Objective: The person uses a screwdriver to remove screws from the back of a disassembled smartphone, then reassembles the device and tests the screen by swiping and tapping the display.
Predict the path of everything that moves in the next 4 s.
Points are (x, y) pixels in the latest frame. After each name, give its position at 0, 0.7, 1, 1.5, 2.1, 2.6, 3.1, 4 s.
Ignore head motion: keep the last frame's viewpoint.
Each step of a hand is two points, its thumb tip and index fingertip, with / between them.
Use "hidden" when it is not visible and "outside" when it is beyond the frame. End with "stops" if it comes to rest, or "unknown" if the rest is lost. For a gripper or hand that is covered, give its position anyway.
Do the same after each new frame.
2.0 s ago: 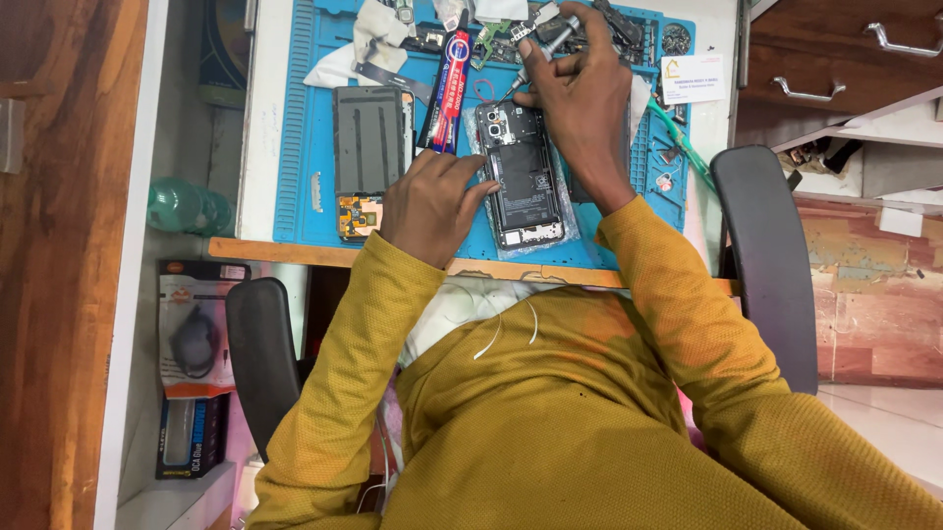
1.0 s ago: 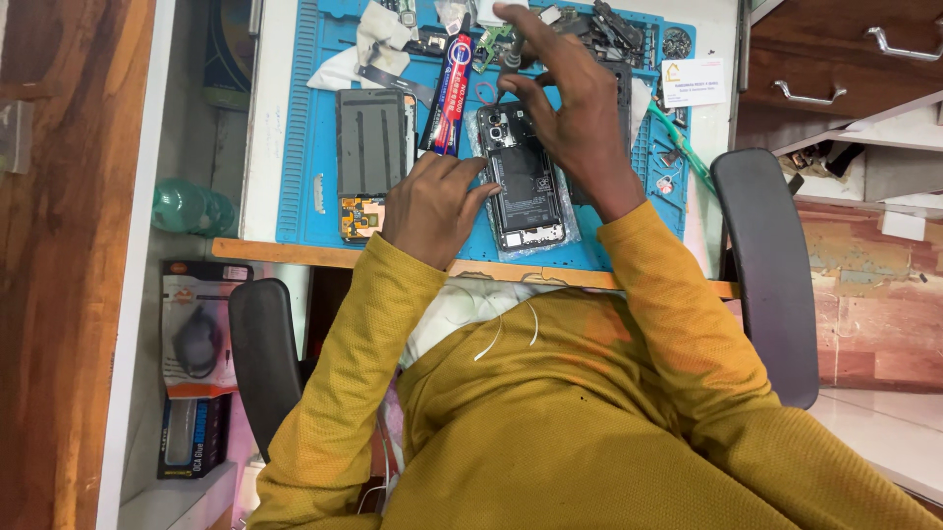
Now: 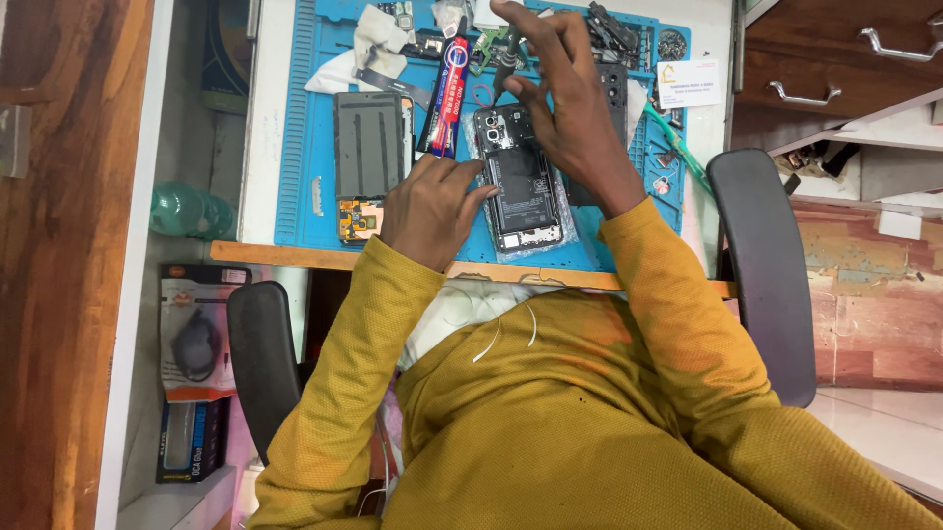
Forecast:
silver precision screwdriver: (505, 59) (508, 60) (631, 42) (664, 124) (645, 132) (627, 143) (620, 134) (621, 144)
black phone back cover: (613, 97) (613, 97) (613, 97) (613, 97) (613, 97) (613, 97) (613, 97) (605, 145)
right hand: (512, 81)/(508, 12) (510, 88)/(512, 14) (623, 51)/outside (659, 125)/(729, 75) (643, 135)/(694, 77) (622, 148)/(662, 82) (615, 139)/(661, 77) (618, 153)/(646, 88)

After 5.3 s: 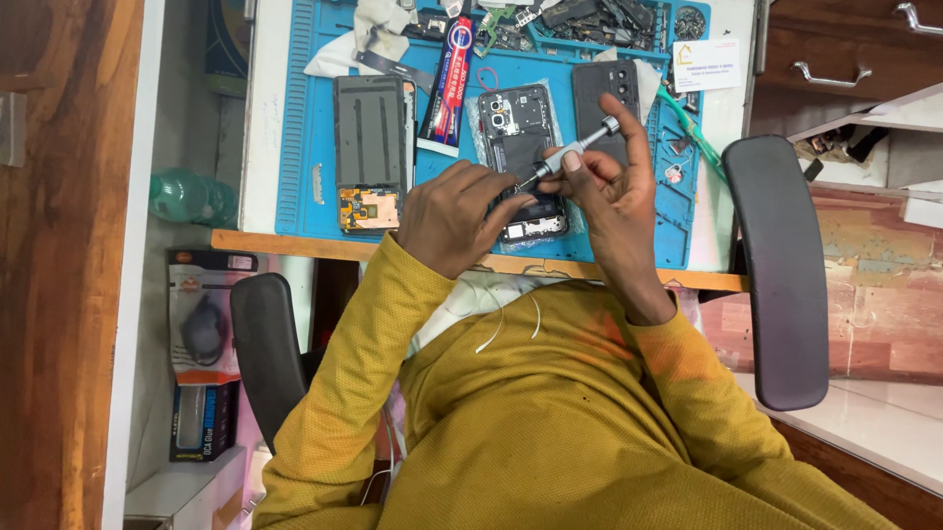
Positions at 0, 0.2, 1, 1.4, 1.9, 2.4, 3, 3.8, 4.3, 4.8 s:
silver precision screwdriver: (564, 155) (562, 155) (581, 150) (580, 151) (577, 153) (576, 152) (592, 153) (589, 147) (554, 176) (548, 183)
left hand: (528, 205)/(508, 182) (524, 202)/(509, 184) (520, 198)/(517, 181) (520, 198)/(518, 179) (523, 199)/(518, 180) (520, 196)/(519, 181) (513, 191)/(509, 180) (504, 184)/(501, 173) (495, 197)/(493, 185) (497, 201)/(495, 187)
right hand: (568, 158)/(606, 100) (568, 160)/(602, 102) (584, 154)/(631, 94) (584, 156)/(628, 97) (581, 156)/(624, 99) (581, 157)/(625, 97) (596, 156)/(639, 97) (586, 152)/(634, 87) (558, 185)/(583, 118) (554, 191)/(563, 134)

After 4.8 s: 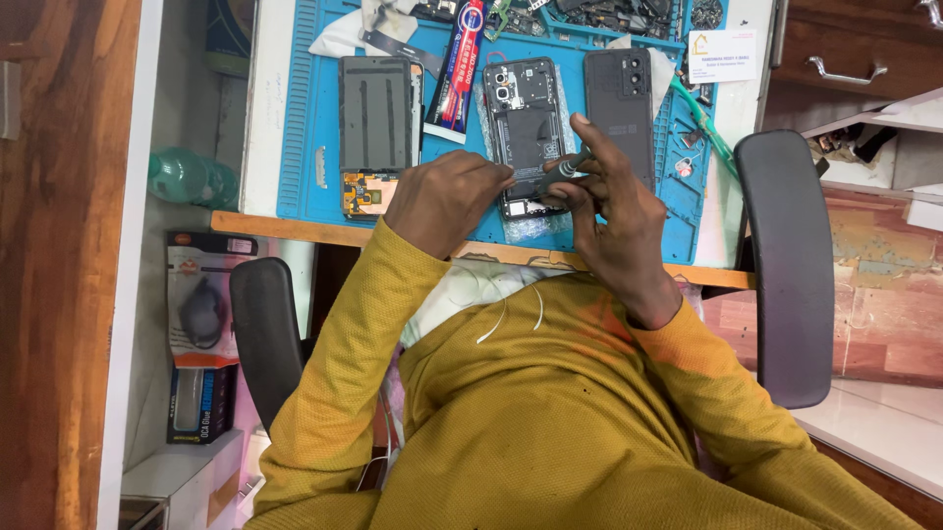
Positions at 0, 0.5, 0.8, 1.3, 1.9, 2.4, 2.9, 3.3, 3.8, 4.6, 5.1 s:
silver precision screwdriver: (561, 171) (545, 181) (540, 181) (541, 179) (536, 183) (542, 180) (598, 144) (594, 147) (625, 135) (612, 142) (605, 149)
left hand: (507, 187)/(505, 173) (505, 191)/(503, 178) (502, 191)/(503, 179) (499, 190)/(501, 179) (497, 190)/(502, 179) (500, 185)/(501, 173) (529, 193)/(523, 175) (531, 194)/(525, 178) (528, 192)/(525, 176) (538, 219)/(548, 207) (536, 218)/(545, 208)
right hand: (566, 180)/(580, 120) (551, 194)/(550, 144) (541, 200)/(541, 150) (558, 199)/(544, 153) (555, 189)/(533, 149) (542, 197)/(550, 145) (586, 158)/(662, 89) (581, 161)/(654, 88) (602, 147)/(677, 77) (602, 149)/(642, 75) (601, 157)/(629, 86)

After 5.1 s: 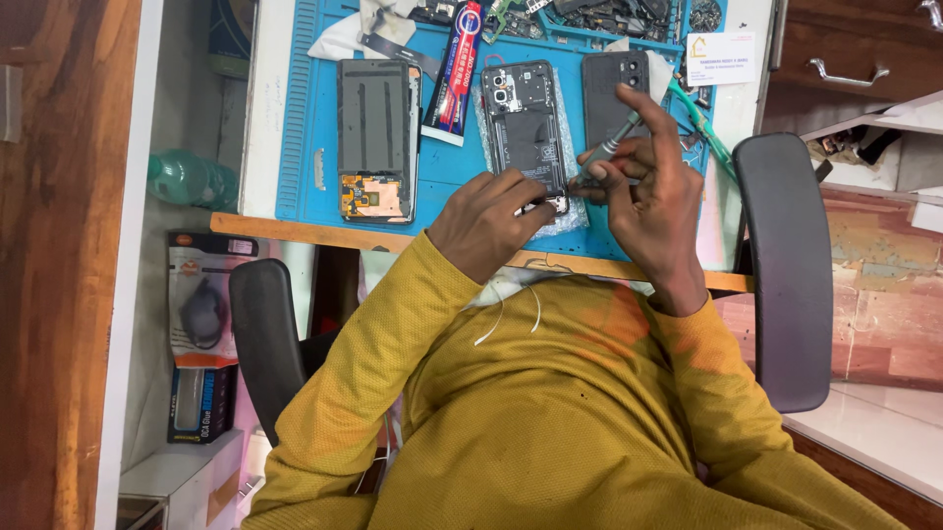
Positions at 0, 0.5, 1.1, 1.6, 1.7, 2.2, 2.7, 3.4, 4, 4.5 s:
silver precision screwdriver: (603, 152) (577, 180) (580, 182) (579, 184) (579, 183) (579, 183) (575, 178) (577, 179) (568, 185) (566, 188)
right hand: (600, 160)/(626, 89) (599, 180)/(569, 156) (604, 190)/(576, 161) (599, 186)/(573, 160) (591, 190)/(575, 153) (594, 183)/(583, 156) (591, 183)/(572, 152) (596, 180)/(579, 145) (592, 181)/(562, 155) (596, 182)/(563, 165)

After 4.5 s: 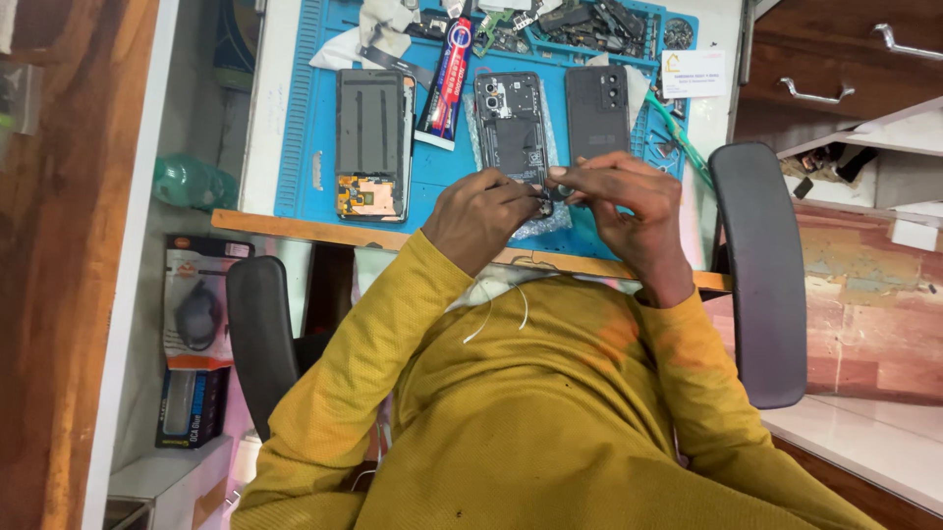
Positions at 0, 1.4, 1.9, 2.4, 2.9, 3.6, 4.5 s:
silver precision screwdriver: (558, 191) (585, 166) (601, 160) (597, 163) (595, 163) (588, 170) (574, 195)
right hand: (587, 186)/(556, 169) (575, 175)/(626, 108) (588, 167)/(642, 100) (578, 174)/(611, 107) (576, 176)/(604, 111) (578, 179)/(596, 120) (587, 208)/(572, 175)

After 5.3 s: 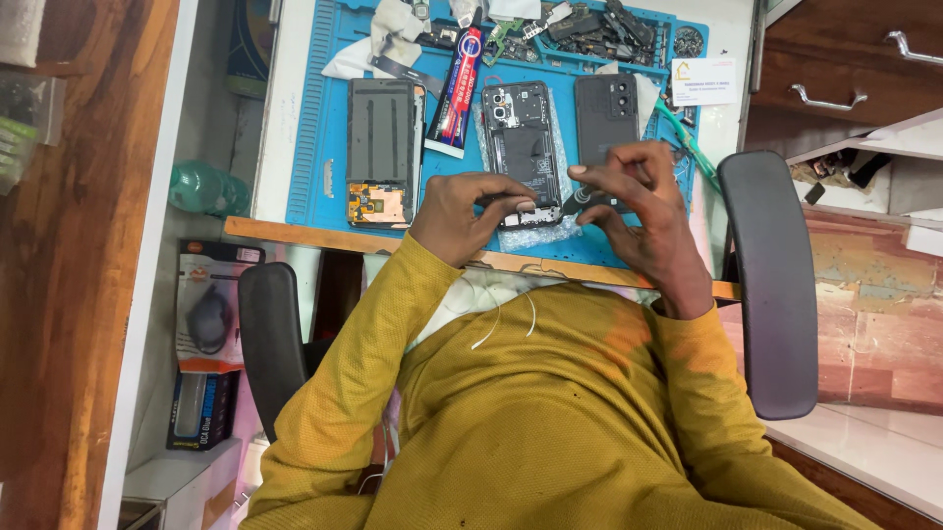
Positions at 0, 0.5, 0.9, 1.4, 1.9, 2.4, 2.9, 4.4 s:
silver precision screwdriver: (578, 199) (576, 201) (575, 199) (573, 199) (573, 198) (568, 208) (571, 207) (578, 172)
right hand: (586, 217)/(580, 169) (582, 214)/(573, 179) (579, 219)/(581, 177) (577, 208)/(569, 170) (580, 207)/(574, 171) (581, 203)/(558, 185) (587, 210)/(566, 187) (567, 184)/(620, 117)

